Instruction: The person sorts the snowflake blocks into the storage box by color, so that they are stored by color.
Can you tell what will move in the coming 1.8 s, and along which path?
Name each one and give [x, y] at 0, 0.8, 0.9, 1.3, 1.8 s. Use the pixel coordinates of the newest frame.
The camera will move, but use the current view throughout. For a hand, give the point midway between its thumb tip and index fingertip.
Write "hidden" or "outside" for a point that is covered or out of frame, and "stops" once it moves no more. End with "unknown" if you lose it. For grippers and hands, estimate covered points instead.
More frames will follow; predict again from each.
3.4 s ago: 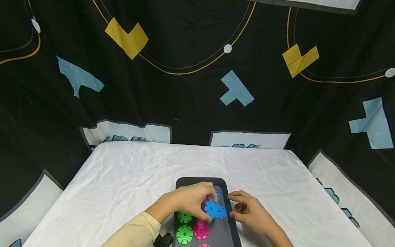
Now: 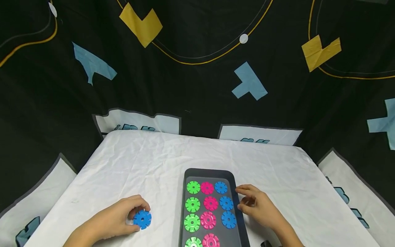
blue snowflake block: [142, 220] [159, 209] [165, 207] [199, 210] hidden
left hand: [142, 219] [158, 209] [164, 208] [197, 212] unknown

